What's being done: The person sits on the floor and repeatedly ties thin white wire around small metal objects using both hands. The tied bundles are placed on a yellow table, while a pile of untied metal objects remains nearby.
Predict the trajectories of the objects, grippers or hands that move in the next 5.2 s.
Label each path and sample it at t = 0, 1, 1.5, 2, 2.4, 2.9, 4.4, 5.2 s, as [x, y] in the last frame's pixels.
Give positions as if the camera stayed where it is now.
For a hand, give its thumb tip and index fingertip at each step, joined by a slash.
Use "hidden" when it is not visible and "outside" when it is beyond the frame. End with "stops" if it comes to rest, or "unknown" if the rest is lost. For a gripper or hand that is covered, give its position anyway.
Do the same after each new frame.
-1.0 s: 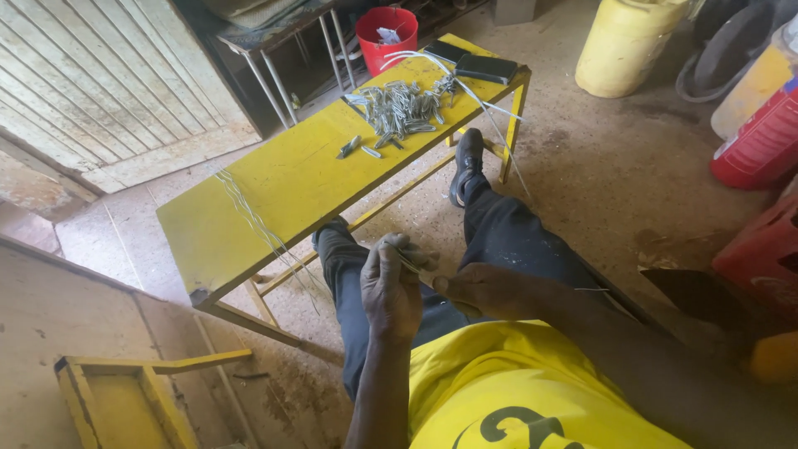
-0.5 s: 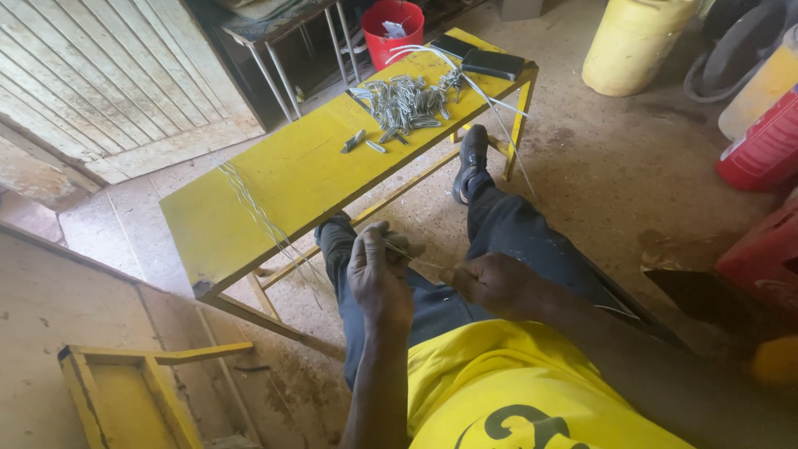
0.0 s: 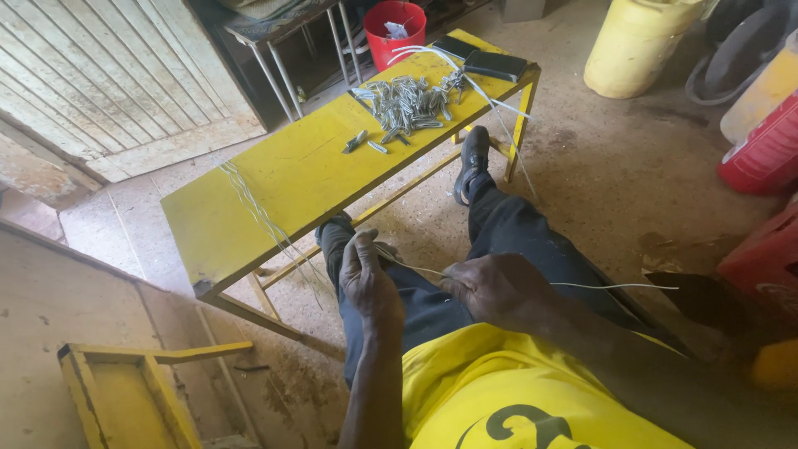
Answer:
long thin white wire: [530, 282] [547, 281] [557, 271] [562, 266] [556, 250] [549, 269] [554, 190] [572, 185]
small bundle of metal loops: [382, 253] [390, 258] [404, 264] [409, 269] [409, 269] [403, 261] [469, 261] [472, 249]
left hand: [359, 237]/[375, 230] [372, 232]/[391, 238] [388, 234]/[407, 252] [399, 238]/[416, 256] [403, 241]/[423, 250] [386, 235]/[404, 233] [470, 261]/[483, 265] [462, 248]/[468, 276]
right hand: [435, 274]/[467, 300] [443, 284]/[459, 293] [456, 280]/[468, 286] [458, 288]/[461, 280] [458, 275]/[468, 273] [451, 270]/[477, 293] [477, 250]/[494, 239] [488, 237]/[496, 226]

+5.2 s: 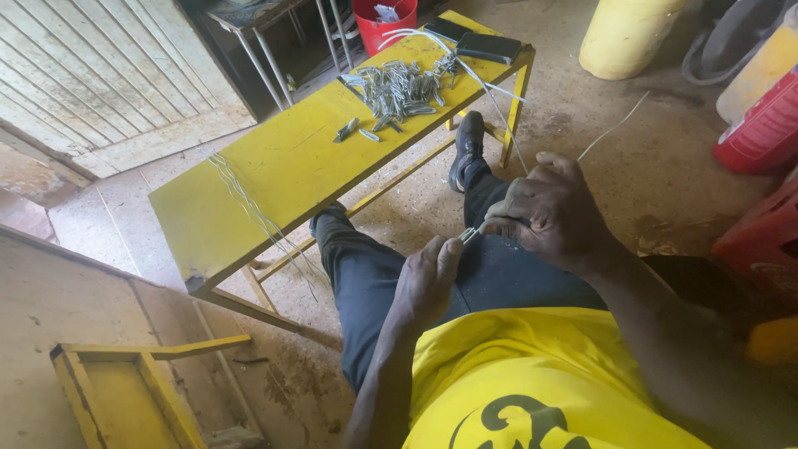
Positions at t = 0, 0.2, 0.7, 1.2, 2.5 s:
long thin white wire: [567, 170] [564, 172] [568, 181] [561, 184] [504, 295]
small bundle of metal loops: [466, 237] [471, 241] [461, 241] [469, 249] [382, 250]
left hand: [456, 237]/[463, 264] [458, 243]/[464, 265] [458, 245]/[448, 257] [464, 255]/[469, 245] [357, 231]/[373, 239]
right hand: [482, 225]/[490, 213] [481, 225]/[488, 214] [481, 223]/[485, 220] [476, 238]/[490, 237] [417, 277]/[431, 306]

